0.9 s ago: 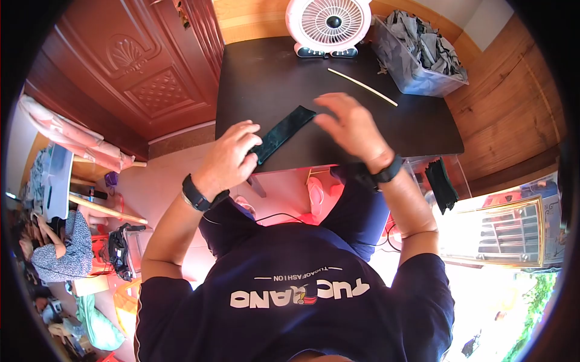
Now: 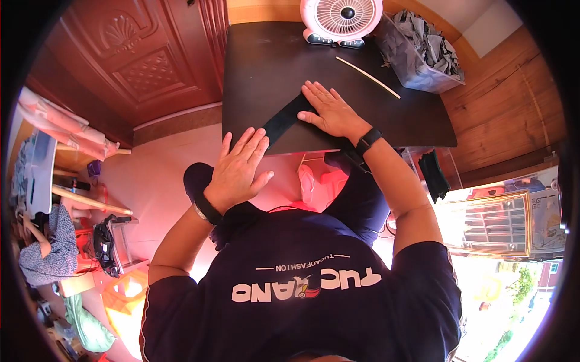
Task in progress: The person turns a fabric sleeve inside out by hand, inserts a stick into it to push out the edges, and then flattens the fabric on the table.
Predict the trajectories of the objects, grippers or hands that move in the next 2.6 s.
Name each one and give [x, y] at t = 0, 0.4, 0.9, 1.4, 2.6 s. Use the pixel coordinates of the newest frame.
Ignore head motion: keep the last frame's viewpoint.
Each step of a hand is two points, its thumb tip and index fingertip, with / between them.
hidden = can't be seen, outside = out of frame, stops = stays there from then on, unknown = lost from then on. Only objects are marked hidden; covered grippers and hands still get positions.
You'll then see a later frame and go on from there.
dark green fabric sleeve: [285, 120] [289, 117] [283, 119] [279, 124] [297, 118]
left hand: [266, 172]/[265, 139] [232, 148]/[233, 132] [269, 158]/[269, 136] [261, 161]/[266, 137] [272, 142]/[273, 111]
right hand: [301, 117]/[306, 88] [309, 108]/[314, 80] [275, 156]/[274, 123] [270, 152]/[276, 114] [308, 142]/[315, 110]

